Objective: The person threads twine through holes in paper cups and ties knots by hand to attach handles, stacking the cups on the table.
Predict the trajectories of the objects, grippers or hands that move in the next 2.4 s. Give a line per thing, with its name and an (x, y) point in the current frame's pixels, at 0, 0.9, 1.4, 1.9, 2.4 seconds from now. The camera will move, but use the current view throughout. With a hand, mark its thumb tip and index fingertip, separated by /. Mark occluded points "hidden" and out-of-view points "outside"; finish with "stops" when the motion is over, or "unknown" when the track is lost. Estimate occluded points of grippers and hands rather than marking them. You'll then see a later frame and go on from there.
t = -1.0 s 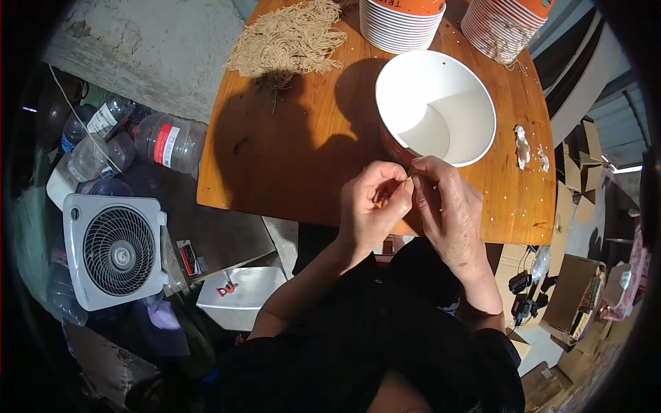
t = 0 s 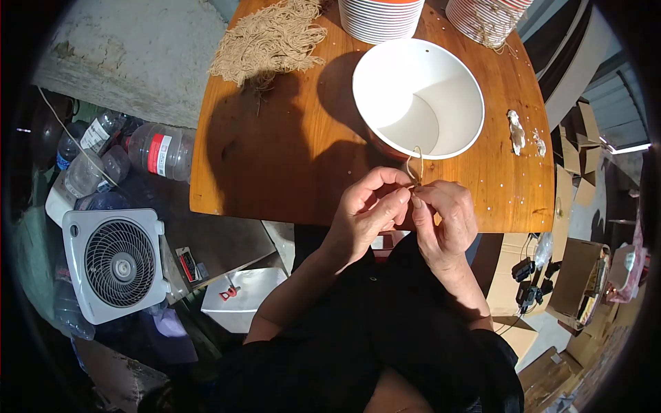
left hand: (402, 190)/(411, 187) (407, 199)/(417, 198) (408, 202)/(417, 200) stops
right hand: (411, 196)/(421, 190) (418, 208)/(427, 204) (414, 215)/(424, 206) (418, 216)/(427, 211) (429, 214)/(436, 205)

